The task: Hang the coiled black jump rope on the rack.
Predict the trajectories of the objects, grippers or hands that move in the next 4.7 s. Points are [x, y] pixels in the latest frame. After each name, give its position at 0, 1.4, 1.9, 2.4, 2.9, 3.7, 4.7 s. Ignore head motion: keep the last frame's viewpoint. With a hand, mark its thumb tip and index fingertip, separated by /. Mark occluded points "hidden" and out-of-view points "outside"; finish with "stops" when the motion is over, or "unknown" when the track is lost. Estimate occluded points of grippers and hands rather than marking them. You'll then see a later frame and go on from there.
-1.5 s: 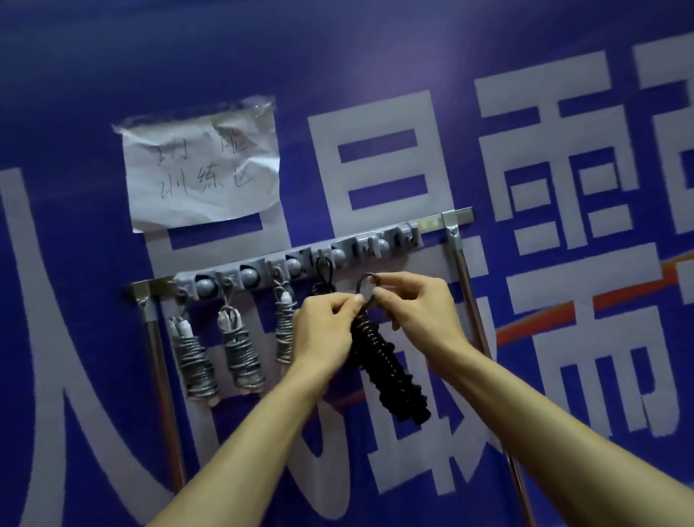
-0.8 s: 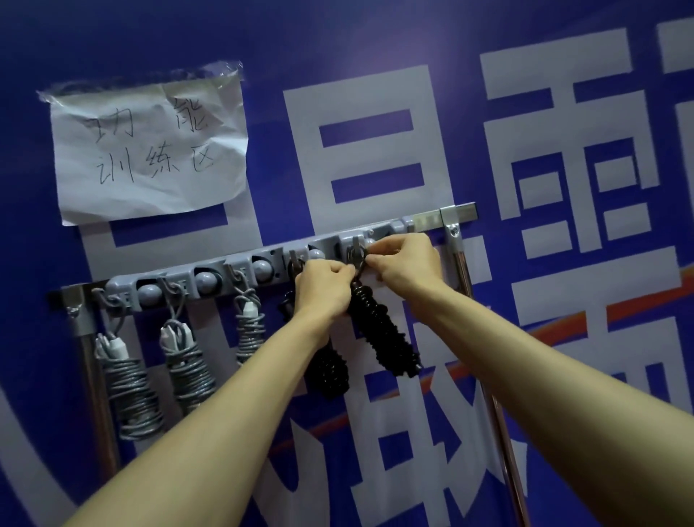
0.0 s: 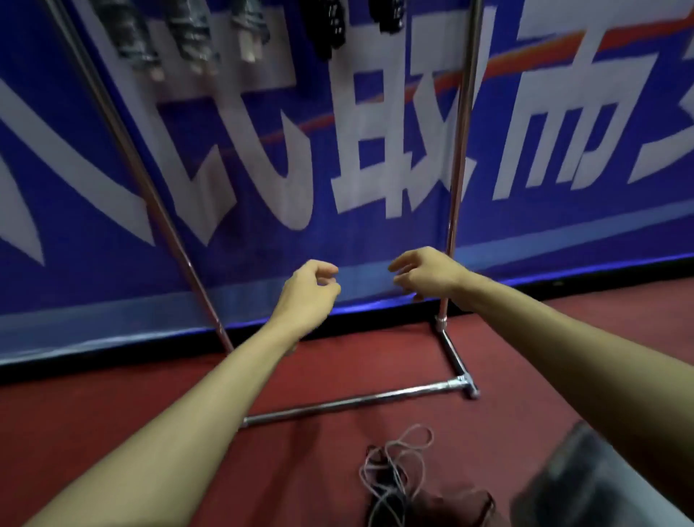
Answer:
gray jump rope with black handles: [396, 473] [374, 514] [355, 485] [336, 428] [354, 420] [333, 393] [349, 413]
left hand: [333, 285]/[340, 270] outside/[337, 526] [338, 394]/[351, 395] [330, 318]/[339, 323] [332, 353]/[345, 346] [287, 311]/[300, 313] [336, 336]/[353, 349]
right hand: [397, 279]/[389, 272] [369, 466]/[362, 467] [373, 402]/[353, 389] [339, 379]/[342, 387] [354, 308]/[353, 313] [369, 387]/[343, 389] [347, 378]/[361, 372]

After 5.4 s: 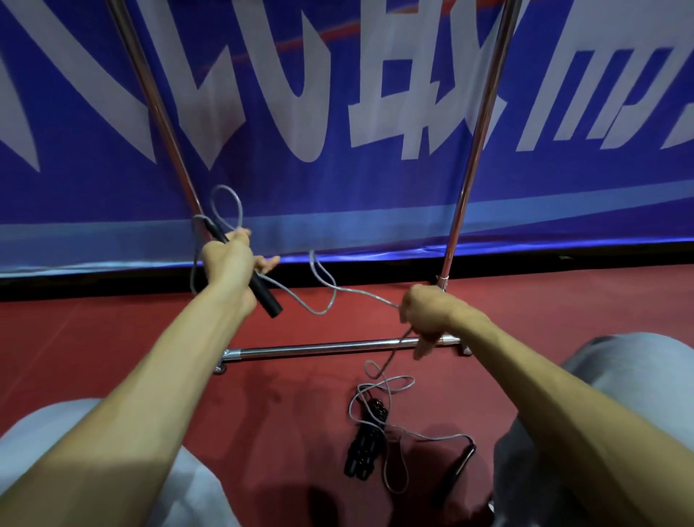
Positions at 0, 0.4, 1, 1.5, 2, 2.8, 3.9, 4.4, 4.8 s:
gray jump rope with black handles: [320, 299] [355, 291] [369, 302] [306, 283] [337, 296] [353, 305] [311, 299] [343, 301] [357, 307]
left hand: [241, 229]/[249, 234] [315, 270]/[334, 266] [368, 276]/[379, 285] [284, 202]/[290, 200] [343, 251]/[359, 249] [369, 262]/[382, 268] [256, 234]/[265, 231] [344, 266]/[370, 259] [379, 274]/[395, 281]
right hand: [410, 315]/[409, 325] [410, 228]/[401, 240] [414, 202]/[391, 222] [352, 318]/[350, 328] [388, 226]/[380, 232] [395, 217]/[404, 232] [419, 275]/[408, 278] [404, 225]/[385, 228] [424, 223]/[416, 209]

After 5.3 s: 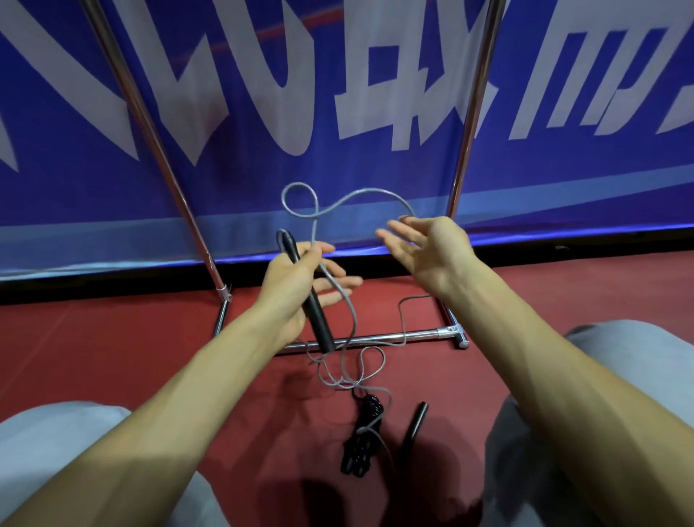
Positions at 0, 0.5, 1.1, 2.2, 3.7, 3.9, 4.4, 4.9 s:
gray jump rope with black handles: [325, 304] [292, 272] [363, 323] [301, 293] [338, 297] [332, 295] [340, 275] [347, 251]
left hand: [319, 246]/[335, 250] [270, 204]/[290, 206] [396, 313]/[412, 303] [278, 207]/[293, 204] [343, 289]/[329, 298] [337, 290]/[319, 299] [353, 278]/[336, 282] [354, 251]/[323, 278]
right hand: [406, 231]/[394, 220] [342, 316]/[340, 321] [402, 200]/[396, 204] [375, 293]/[362, 298] [352, 227]/[364, 258] [343, 232]/[379, 271] [351, 223]/[386, 247] [380, 180]/[399, 219]

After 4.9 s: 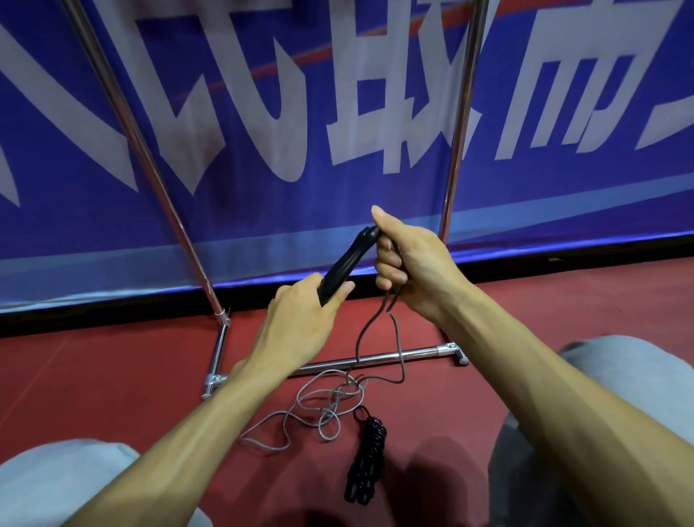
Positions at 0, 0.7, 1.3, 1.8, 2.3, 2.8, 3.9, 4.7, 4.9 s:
gray jump rope with black handles: [342, 277] [273, 267] [335, 287] [361, 302] [268, 251] [323, 299] [354, 294] [317, 292] [341, 302]
left hand: [348, 277]/[320, 304] [271, 233]/[282, 260] [334, 269]/[315, 304] [349, 303]/[339, 312] [273, 222]/[268, 257] [342, 322]/[296, 315] [340, 321]/[341, 313] [311, 309]/[318, 281] [342, 325]/[324, 302]
right hand: [370, 209]/[390, 245] [330, 315]/[347, 335] [351, 267]/[370, 268] [365, 274]/[370, 258] [338, 304]/[345, 313] [345, 272]/[343, 270] [361, 247]/[369, 268] [338, 281]/[340, 279] [346, 270]/[373, 267]

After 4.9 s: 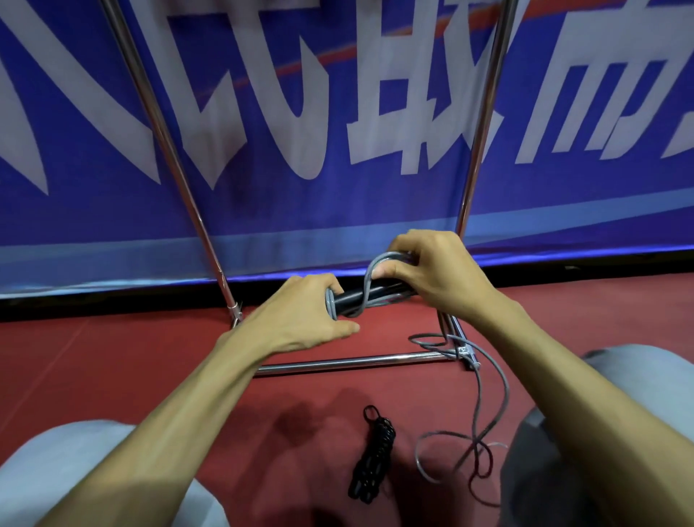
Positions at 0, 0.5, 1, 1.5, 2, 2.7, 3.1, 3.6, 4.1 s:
gray jump rope with black handles: [358, 299] [372, 305] [345, 260] [337, 314] [381, 337] [345, 265] [326, 281] [368, 340] [365, 351]
left hand: [358, 322]/[341, 298] [377, 323]/[361, 304] [334, 270]/[344, 230] [331, 327]/[331, 309] [372, 356]/[357, 340] [335, 273]/[343, 223] [335, 299]/[319, 272] [375, 366]/[374, 328] [351, 364]/[348, 356]
right hand: [365, 267]/[391, 266] [367, 267]/[393, 288] [361, 268]/[367, 300] [360, 308]/[356, 310] [366, 314]/[395, 294] [368, 328]/[377, 331] [392, 355]/[391, 346] [389, 333]/[384, 332] [398, 317]/[379, 322]

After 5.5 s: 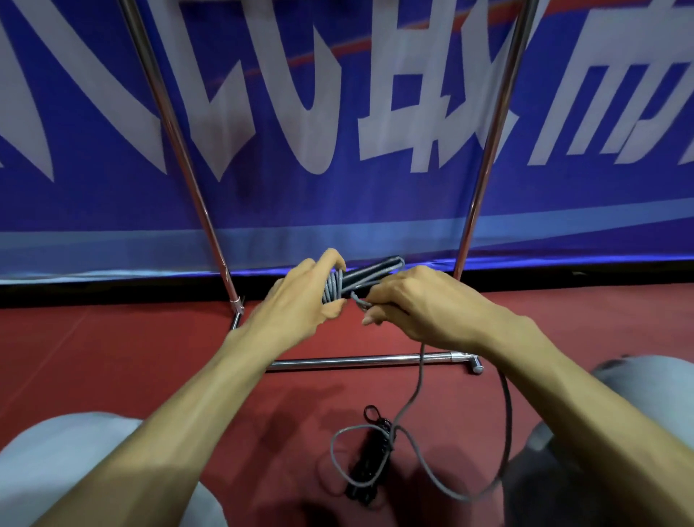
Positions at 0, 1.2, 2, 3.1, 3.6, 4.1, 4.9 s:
gray jump rope with black handles: [347, 283] [317, 251] [389, 313] [344, 275] [383, 317] [364, 294] [303, 241]
left hand: [346, 300]/[342, 269] [325, 240]/[327, 246] [412, 329]/[394, 297] [356, 288]/[343, 259] [407, 331]/[390, 286] [369, 305]/[373, 307] [318, 241]/[306, 227]
right hand: [358, 313]/[374, 319] [372, 290]/[389, 315] [389, 254]/[392, 265] [375, 316]/[386, 314] [393, 307]/[402, 292] [394, 287]/[377, 281] [374, 289]/[381, 311]

